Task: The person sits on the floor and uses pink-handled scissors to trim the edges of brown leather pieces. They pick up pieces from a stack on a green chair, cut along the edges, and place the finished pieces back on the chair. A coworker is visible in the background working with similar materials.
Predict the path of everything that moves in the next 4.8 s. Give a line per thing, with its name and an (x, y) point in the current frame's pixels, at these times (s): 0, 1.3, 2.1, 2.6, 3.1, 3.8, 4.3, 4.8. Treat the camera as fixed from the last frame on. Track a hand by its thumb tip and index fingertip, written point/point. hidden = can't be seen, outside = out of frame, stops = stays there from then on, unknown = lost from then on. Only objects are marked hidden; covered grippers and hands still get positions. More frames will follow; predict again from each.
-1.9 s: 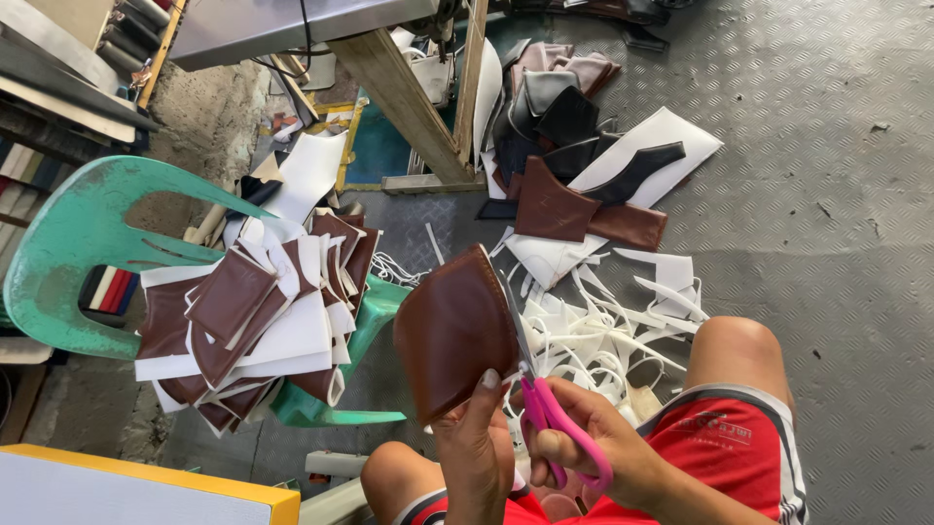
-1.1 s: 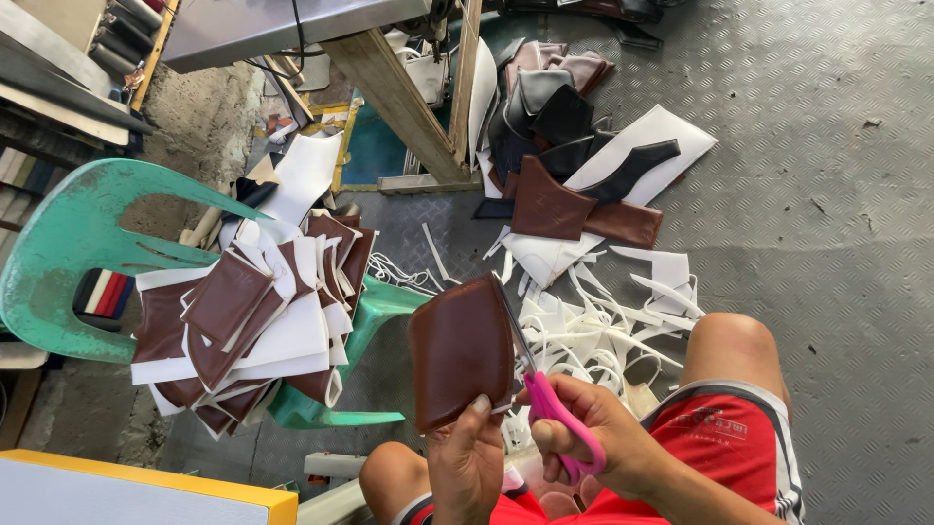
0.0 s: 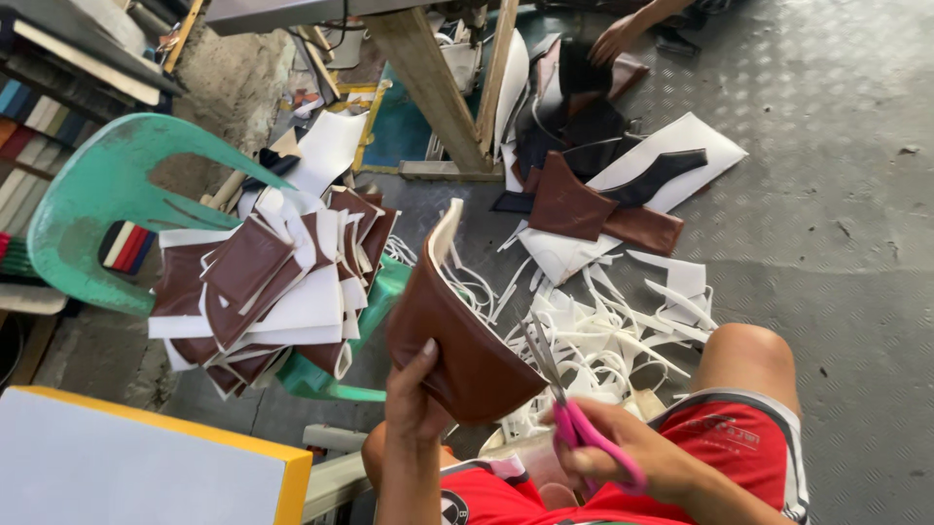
pink-handled scissors: (566, 410) (562, 431) (558, 422) (561, 415) (561, 414) (557, 409) (610, 450) (612, 428)
long brown leather piece with white backing: (450, 338) (438, 332) (452, 338) (465, 357) (469, 368) (471, 374) (494, 379) (456, 333)
left hand: (430, 348)/(433, 309) (435, 344)/(423, 307) (455, 358)/(436, 320) (466, 372)/(453, 328) (473, 386)/(465, 342) (481, 399)/(475, 362) (416, 316)/(456, 303) (437, 322)/(424, 289)
right hand: (571, 462)/(547, 429) (567, 484)/(544, 452) (561, 468)/(541, 442) (566, 458)/(532, 431) (570, 458)/(545, 443) (559, 454)/(526, 430) (617, 519)/(585, 482) (615, 486)/(595, 454)

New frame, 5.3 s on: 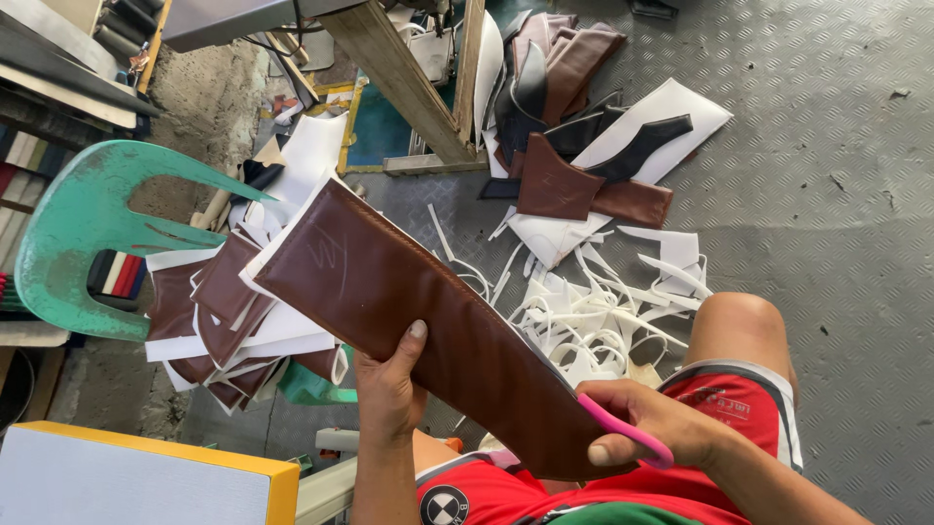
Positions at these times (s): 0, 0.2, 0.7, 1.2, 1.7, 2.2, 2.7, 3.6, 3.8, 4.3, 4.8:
pink-handled scissors: (587, 403) (585, 404) (582, 404) (571, 394) (559, 381) (550, 377) (543, 376) (533, 362) (531, 358) (534, 376) (537, 374)
long brown leather piece with white backing: (435, 332) (434, 335) (433, 334) (440, 338) (454, 345) (460, 349) (463, 353) (466, 352) (464, 349) (454, 350) (455, 352)
left hand: (420, 326)/(405, 297) (417, 328)/(399, 297) (414, 330)/(396, 298) (429, 334)/(406, 299) (436, 342)/(418, 309) (440, 346)/(425, 310) (431, 341)/(416, 309) (443, 343)/(400, 301) (440, 347)/(403, 307) (430, 342)/(388, 305) (430, 341)/(392, 303)
right hand: (596, 455)/(575, 435) (596, 458)/(577, 437) (595, 462)/(585, 441) (585, 448)/(563, 427) (577, 435)/(544, 414) (578, 432)/(515, 398) (557, 428)/(527, 406) (539, 409)/(495, 374) (539, 406)/(496, 371) (539, 428)/(522, 405) (541, 422)/(519, 405)

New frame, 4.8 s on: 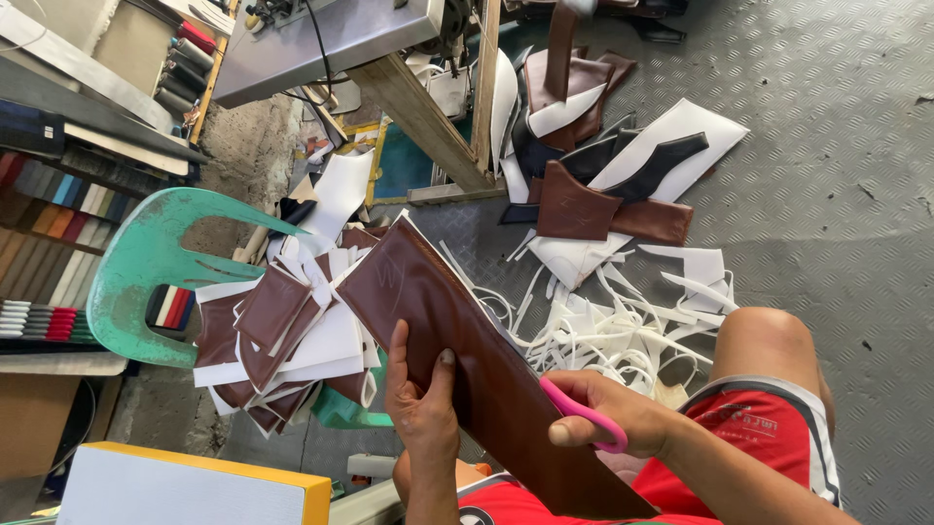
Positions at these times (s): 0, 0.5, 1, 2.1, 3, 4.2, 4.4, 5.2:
pink-handled scissors: (549, 386) (549, 386) (540, 377) (533, 345) (536, 339) (530, 354) stops
long brown leather piece with white backing: (470, 367) (474, 372) (480, 375) (494, 374) (492, 369) (484, 376) stops
left hand: (446, 357)/(408, 322) (449, 357)/(404, 324) (462, 363)/(419, 326) (486, 383)/(454, 337) (488, 402)/(464, 349) (458, 356)/(435, 312) (458, 357)/(437, 311) (463, 367)/(447, 320)
right hand: (553, 434)/(534, 418) (545, 430)/(523, 415) (541, 419)/(511, 398) (529, 379)/(507, 355) (534, 376)/(519, 360) (533, 400)/(505, 373) (528, 399)/(501, 371) (524, 392)/(512, 369)

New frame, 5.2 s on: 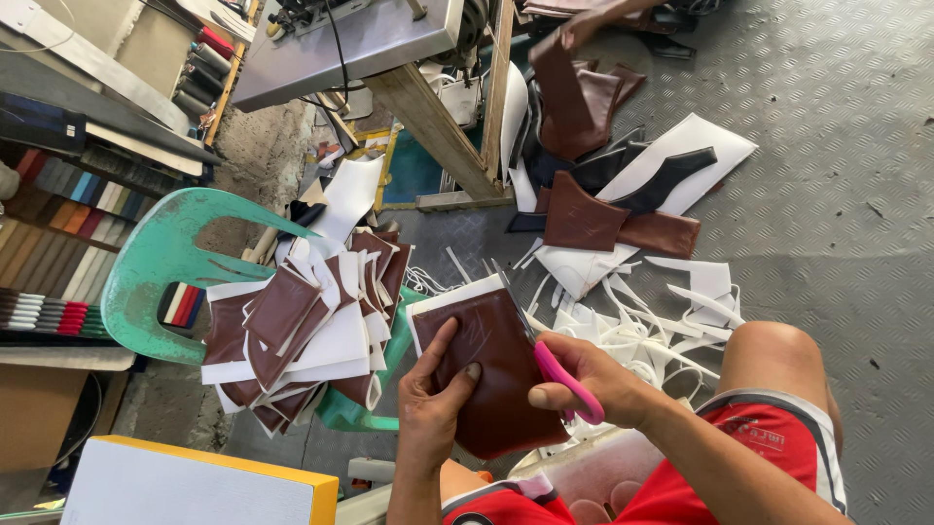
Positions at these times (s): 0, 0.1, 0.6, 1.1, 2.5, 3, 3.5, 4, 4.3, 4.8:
pink-handled scissors: (543, 353) (543, 353) (589, 376) (608, 378) (599, 387) (590, 383) (582, 378) (556, 324) (554, 320) (602, 428)
long brown leather piece with white backing: (490, 372) (491, 374) (475, 362) (490, 377) (527, 392) (540, 401) (543, 406) (512, 357) (528, 332) (437, 324)
left hand: (473, 369)/(457, 322) (471, 369)/(456, 322) (458, 368)/(466, 335) (469, 381)/(485, 356) (488, 406)/(511, 392) (502, 417)/(526, 405) (505, 419)/(530, 410) (484, 364)/(487, 352) (480, 392)/(541, 377) (432, 350)/(429, 315)
right hand: (534, 394)/(521, 373) (531, 392)/(533, 377) (616, 422)/(577, 406) (644, 433)/(611, 405) (607, 440)/(597, 412) (604, 440)/(572, 403) (595, 430)/(570, 405) (539, 372)/(532, 349) (519, 349)/(522, 329) (625, 483)/(595, 457)

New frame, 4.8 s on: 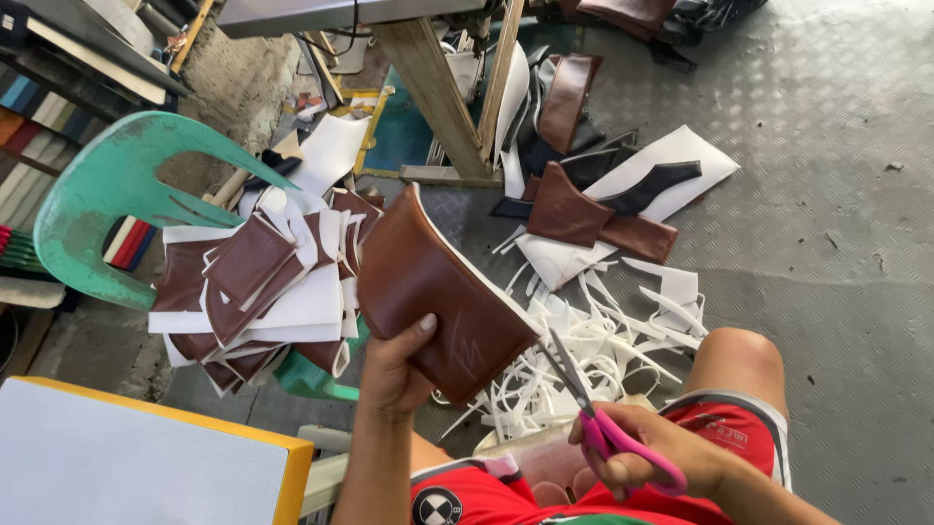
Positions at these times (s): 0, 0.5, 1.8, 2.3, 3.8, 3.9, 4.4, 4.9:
pink-handled scissors: (591, 417) (580, 407) (579, 400) (575, 400) (573, 378) (572, 379) (623, 410) (624, 409)
long brown leather piece with white backing: (435, 296) (453, 330) (459, 327) (463, 334) (495, 361) (494, 363) (527, 368) (493, 324)
left hand: (427, 321)/(426, 286) (439, 336)/(436, 298) (441, 333)/(439, 299) (449, 341)/(445, 298) (488, 379)/(488, 336) (489, 379)/(490, 335) (452, 320)/(490, 305) (489, 345)/(474, 302)
right hand: (613, 472)/(576, 445) (597, 472)/(570, 435) (586, 455)/(577, 433) (600, 453)/(563, 430) (586, 426)/(556, 410) (580, 424)/(555, 413) (652, 459)/(617, 444) (641, 448)/(586, 415)

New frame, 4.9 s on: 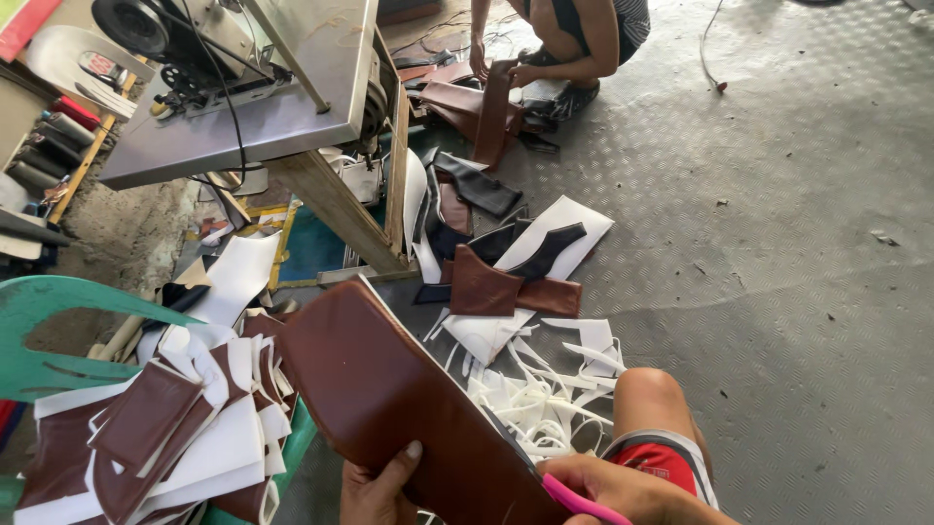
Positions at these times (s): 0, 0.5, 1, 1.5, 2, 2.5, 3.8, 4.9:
pink-handled scissors: (552, 484) (533, 478) (527, 483) (515, 472) (514, 460) (503, 467) (493, 465) (481, 449)
long brown leather piece with white backing: (416, 423) (419, 438) (386, 424) (382, 424) (392, 428) (389, 440) (382, 441) (395, 445)
left hand: (415, 446)/(394, 403) (400, 454)/(376, 409) (361, 422)/(340, 391) (369, 428)/(342, 388) (378, 436)/(360, 400) (380, 445)/(369, 412) (351, 433)/(347, 402) (377, 437)/(378, 410)
right hand: (570, 524)/(522, 498) outside/(532, 507) outside/(539, 506) (522, 523)/(536, 491) (530, 517)/(506, 489) (522, 524)/(487, 499) (502, 524)/(474, 497) (488, 506)/(478, 478)

